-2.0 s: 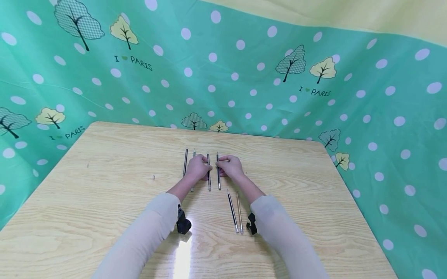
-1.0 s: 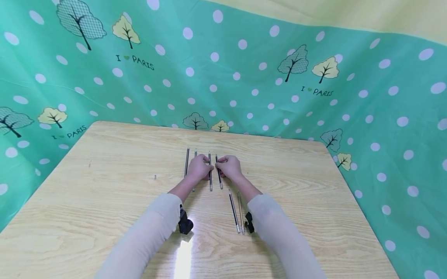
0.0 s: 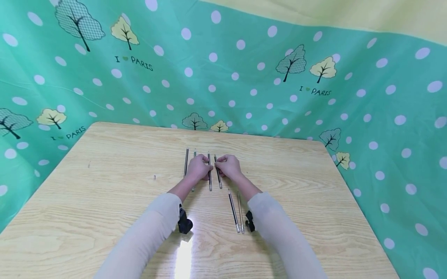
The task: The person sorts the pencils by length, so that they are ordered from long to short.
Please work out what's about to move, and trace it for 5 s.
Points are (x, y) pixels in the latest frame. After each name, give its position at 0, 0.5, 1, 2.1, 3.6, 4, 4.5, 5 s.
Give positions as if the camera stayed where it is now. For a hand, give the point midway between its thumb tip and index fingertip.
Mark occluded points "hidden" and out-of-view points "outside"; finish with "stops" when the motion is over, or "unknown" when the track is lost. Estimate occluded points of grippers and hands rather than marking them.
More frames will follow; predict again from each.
dark striped pencil: (210, 171) (212, 173) (221, 170) stops
left hand: (208, 165) (208, 165) (208, 165) (214, 171) (225, 199) stops
right hand: (213, 163) (216, 161) (221, 164) (229, 174) (237, 197) (238, 199) stops

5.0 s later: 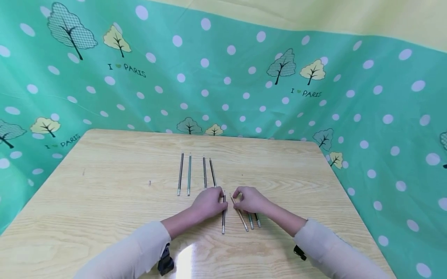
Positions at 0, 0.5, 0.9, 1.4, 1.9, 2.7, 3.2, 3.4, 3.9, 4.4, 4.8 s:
dark navy pencil: (224, 212) (224, 212) (219, 210) (218, 210) (217, 206) (213, 195) (211, 190) stops
tan wooden pencil: (240, 213) (237, 213) (239, 211) (239, 209) (238, 204) (233, 197) (227, 192) (224, 191) (221, 189) stops
left hand: (222, 203) (223, 203) (221, 202) (220, 200) (219, 196) (213, 184) (210, 179) (209, 178) stops
right hand: (231, 204) (229, 204) (229, 204) (229, 203) (230, 195) (226, 184) (223, 180) (220, 179) (217, 178) stops

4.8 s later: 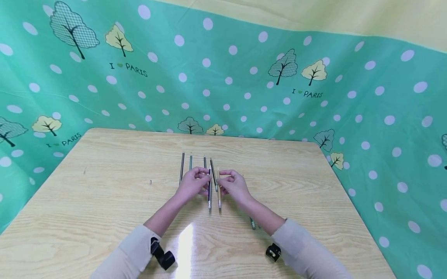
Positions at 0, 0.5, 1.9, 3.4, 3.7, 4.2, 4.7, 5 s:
dark navy pencil: (210, 188) (211, 188) (213, 183) (222, 173) stops
tan wooden pencil: (219, 188) (219, 188) (221, 184) (227, 179) (226, 179) (227, 179) (233, 177) (235, 175)
left hand: (208, 176) (209, 175) (210, 171) (219, 163) (217, 163) (216, 166) stops
right hand: (215, 178) (215, 176) (217, 173) (224, 167) (225, 167) (225, 167) (231, 165) (234, 164)

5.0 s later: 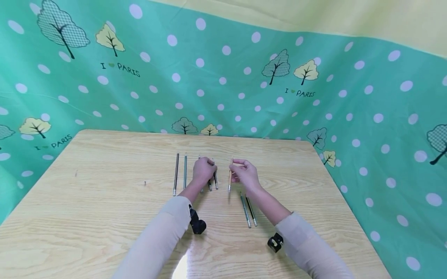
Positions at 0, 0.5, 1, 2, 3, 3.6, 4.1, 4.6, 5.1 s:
right hand: (229, 164) (231, 161) (231, 161) (227, 161) (221, 163) (218, 165) stops

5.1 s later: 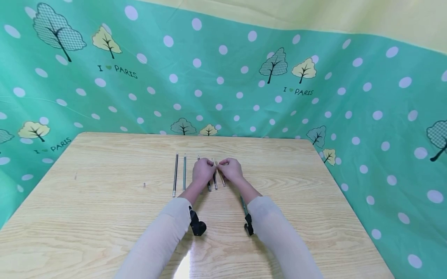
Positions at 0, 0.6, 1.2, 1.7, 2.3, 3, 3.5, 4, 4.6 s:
short green pencil: (244, 208) (244, 208) (244, 208) (244, 208) (244, 208) (245, 212) (237, 209) (233, 207) (232, 204)
left hand: (211, 167) (212, 167) (215, 167) (221, 171) (235, 198) (240, 204) (235, 204) (233, 203) (233, 197)
right hand: (216, 166) (217, 165) (223, 165) (228, 170) (242, 191) (245, 200) (243, 199) (243, 199) (243, 192)

